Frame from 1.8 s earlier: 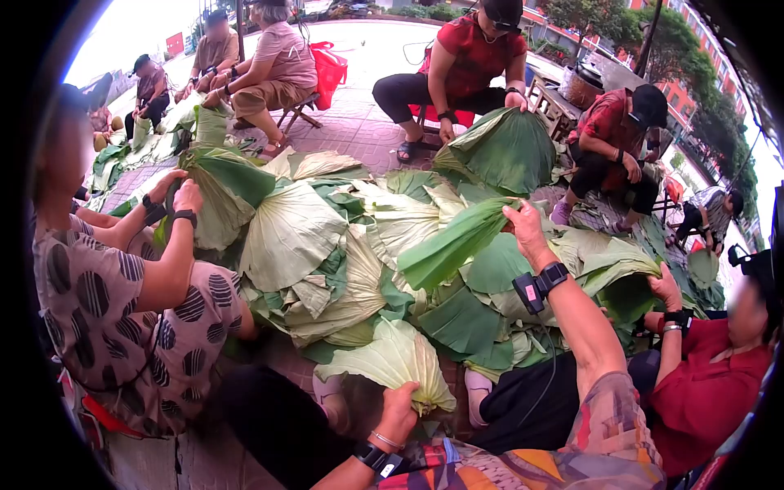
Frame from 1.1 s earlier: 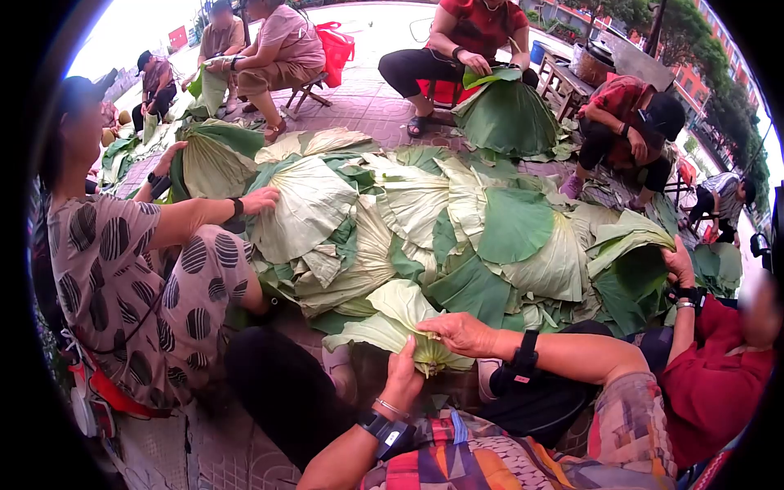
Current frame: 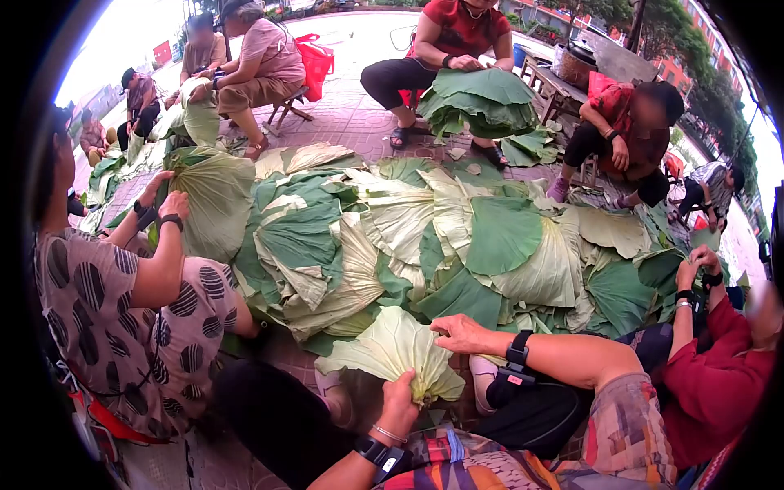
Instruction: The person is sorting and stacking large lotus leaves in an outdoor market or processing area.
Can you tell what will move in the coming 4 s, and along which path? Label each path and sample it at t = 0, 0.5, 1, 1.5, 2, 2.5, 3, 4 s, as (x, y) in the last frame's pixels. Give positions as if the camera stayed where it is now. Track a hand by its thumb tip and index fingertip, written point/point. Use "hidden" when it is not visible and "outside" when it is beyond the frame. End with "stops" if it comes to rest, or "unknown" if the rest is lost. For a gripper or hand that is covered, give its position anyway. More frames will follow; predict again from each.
small green lotus leaf: (461, 299) (461, 299) (462, 286) (423, 219) (449, 310) (455, 290) (401, 278) (409, 336)
right hand: (438, 341)/(433, 327) (456, 301)/(445, 287) (469, 265)/(467, 263) (455, 228)/(456, 212) (470, 304)/(473, 297) (471, 257)/(474, 258) (446, 285)/(433, 282) (445, 327)/(424, 316)

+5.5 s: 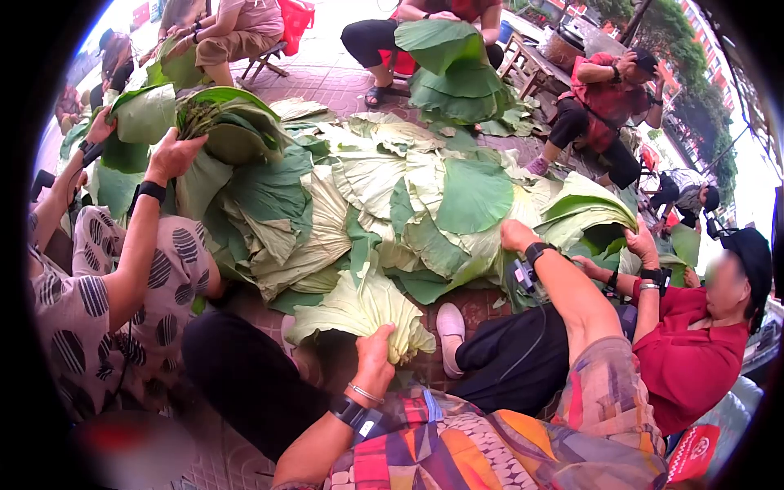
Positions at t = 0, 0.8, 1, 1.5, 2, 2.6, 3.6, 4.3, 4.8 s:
bunch of pale lotus leaves: (365, 314) (359, 314) (363, 313) (347, 314) (343, 317) (361, 319) (342, 314) (351, 316) (357, 324)
broad green lotus leaf: (463, 269) (452, 239) (463, 211) (367, 276) (351, 279) hidden hidden hidden hidden
pale wrinkled lotus leaf: (316, 235) (316, 235) (316, 235) (316, 235) (316, 235) (316, 235) (316, 235) (318, 198) (354, 232)
left hand: (392, 322)/(389, 319) (390, 321)/(390, 320) (392, 322)/(391, 322) (388, 320)/(393, 318) (362, 307)/(383, 298) (389, 327)/(393, 329) stops
right hand: (505, 236)/(504, 235) (502, 179)/(511, 181) (509, 155)/(518, 162) (391, 319)/(394, 314) (388, 330)/(396, 322) (387, 297)/(388, 296) (342, 239)/(344, 242) (358, 179)/(376, 142) (410, 219)/(409, 212)

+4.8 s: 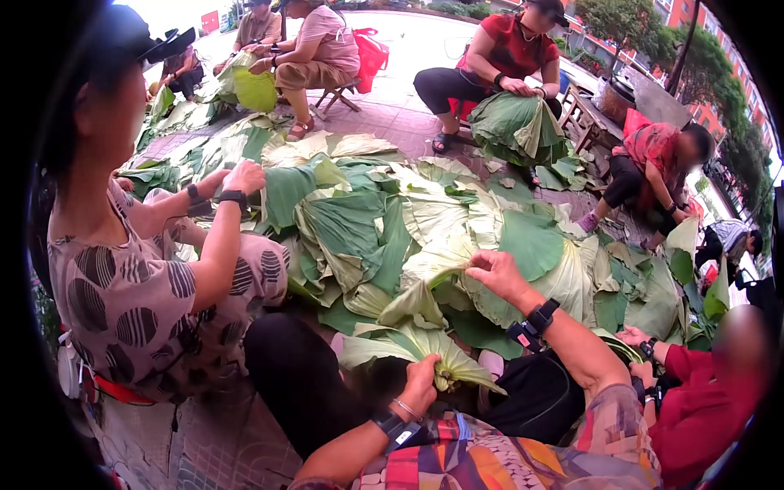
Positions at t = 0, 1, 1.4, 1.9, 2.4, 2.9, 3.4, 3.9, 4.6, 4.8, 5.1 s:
bunch of pale lotus leaves: (414, 350) (418, 351) (407, 341) (410, 339) (415, 338) (409, 330) (411, 327) (420, 334) (425, 348) (426, 344) (418, 338)
pale wrinkled lotus leaf: (429, 272) (434, 276) (409, 321) (408, 324) hidden hidden hidden hidden hidden hidden hidden
round green lotus leaf: hidden hidden hidden hidden hidden hidden hidden (493, 199) (461, 260) (453, 270) (443, 270)
wide green lotus leaf: hidden hidden hidden hidden hidden hidden hidden hidden (421, 220) (417, 253) (417, 253)
left hand: (439, 353)/(440, 358) (428, 345)/(436, 343) (411, 338)/(433, 332) (428, 346)/(433, 349) (433, 349)/(437, 353) (425, 341)/(430, 345) (421, 344)/(425, 347) (429, 343)/(433, 348) stops
right hand: (475, 266)/(475, 260) (446, 313)/(446, 306) (437, 350)/(432, 341) (451, 341)/(445, 340) (454, 304)/(454, 293) (424, 252)/(436, 233) (451, 225)/(453, 224) (519, 174)/(519, 171) (523, 258)/(526, 259) (507, 264)/(512, 249) (470, 254)/(472, 232)

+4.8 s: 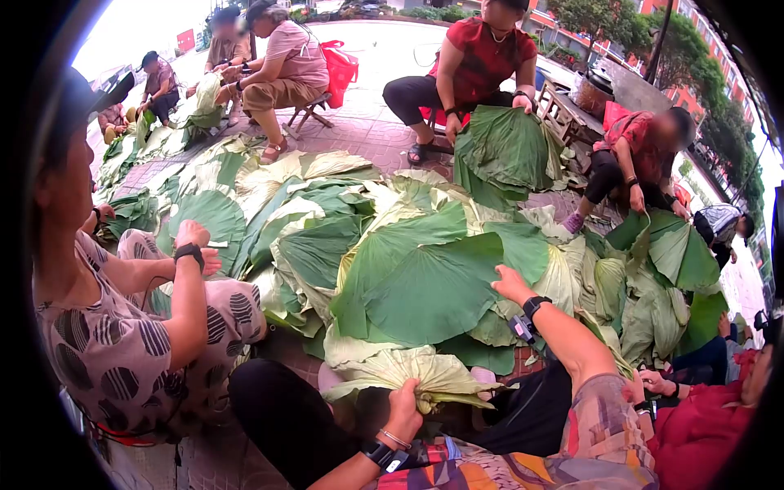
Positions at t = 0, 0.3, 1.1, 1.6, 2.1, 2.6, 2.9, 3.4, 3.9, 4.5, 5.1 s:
bunch of pale lotus leaves: (410, 375) (402, 368) (400, 370) (400, 372) (388, 375) (391, 370) (394, 367) (395, 361) (398, 365) (398, 369) (409, 373)
round green lotus leaf: (435, 292) (424, 293) (419, 306) (433, 188) (390, 359) (389, 358) hidden hidden hidden hidden hidden
wide green lotus leaf: (386, 260) (386, 260) (386, 260) (386, 260) (386, 260) (386, 260) (386, 260) (386, 260) (386, 260) (398, 265) (424, 305)
pale triangular leaf scrap: hidden hidden hidden hidden hidden hidden hidden (384, 269) (399, 280) (431, 242) (426, 258)
left hand: (418, 376)/(422, 378) (416, 376)/(421, 378) (412, 375)/(417, 379) (414, 374)/(421, 375) (401, 371)/(416, 369) (402, 371)/(413, 375) (406, 372)/(411, 376) (410, 371)/(413, 375) (412, 371)/(415, 376) (418, 375)/(419, 377) (420, 374)/(423, 378)
right hand: (490, 281)/(495, 265) (452, 274)/(452, 251) (435, 266)/(433, 262) (469, 242)/(462, 231) (421, 378)/(412, 367) (420, 387)/(411, 380) (409, 324)/(405, 313) (403, 260)/(399, 264) (400, 306)/(395, 314) (429, 250)/(428, 248) (449, 269)/(443, 270)

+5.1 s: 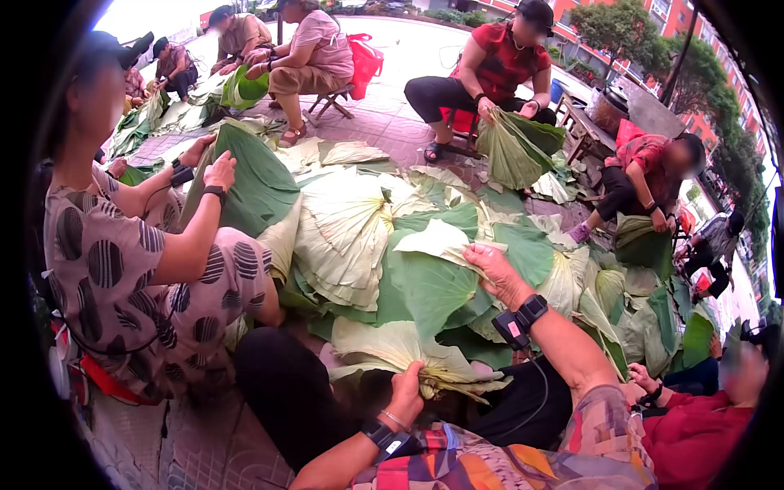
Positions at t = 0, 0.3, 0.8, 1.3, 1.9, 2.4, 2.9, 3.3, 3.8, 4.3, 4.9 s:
bunch of pale lotus leaves: (410, 356) (438, 359) (437, 373) (445, 371) (452, 372) (443, 376) (430, 361) (408, 354) (399, 355) stops
wide green lotus leaf: (435, 282) (362, 304) (373, 352) (395, 337) (399, 342) (396, 341) (413, 304) (466, 213) (396, 340) hidden hidden
fan-shaped green lotus leaf: (451, 220) (451, 220) (451, 220) (451, 220) (451, 220) (451, 220) (451, 220) (451, 220) (451, 220) (451, 220) (422, 255)
pale triangular leaf scrap: (439, 241) (407, 254) (413, 314) hidden hidden hidden hidden hidden hidden hidden hidden
left hand: (421, 358)/(424, 363) (417, 351)/(420, 351) (408, 356)/(408, 355) (409, 355)/(410, 359) (414, 356)/(415, 357) (413, 354)/(416, 354) (426, 357)/(421, 356) (423, 358)/(422, 360) (415, 352)/(421, 356) (422, 361)/(422, 366) (421, 358)/(421, 364)
right hand: (462, 251)/(455, 253) (437, 293)/(432, 294) (447, 335)/(449, 338) (557, 248)/(554, 248) (550, 319)/(548, 319) (439, 348)/(458, 362) (465, 276)/(465, 277) (470, 283)/(461, 266) (423, 361)/(418, 352) (447, 300)/(453, 293) (452, 280)/(460, 283)

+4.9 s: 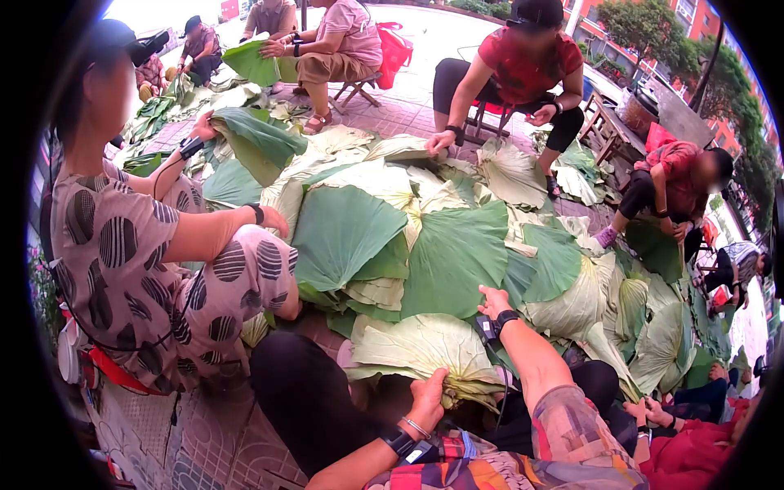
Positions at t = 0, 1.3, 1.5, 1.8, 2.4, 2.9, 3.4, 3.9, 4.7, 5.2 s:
fan-shaped green lotus leaf: (456, 261) (487, 303) (484, 310) (498, 292) (429, 307) (418, 332) (416, 334) hidden hidden hidden
dark green lotus leaf: (517, 274) (517, 274) (517, 274) (517, 274) (517, 274) (517, 274) (517, 274) (517, 274) (457, 296) (468, 260)
right hand: (479, 282)/(487, 285) (461, 265)/(451, 252) (471, 263)/(469, 264) (527, 239)/(527, 232) (453, 356)/(451, 343) (454, 363)/(446, 358) (450, 355)/(445, 352) (462, 258)/(469, 234) (464, 271)/(465, 268) (528, 236)/(523, 231)

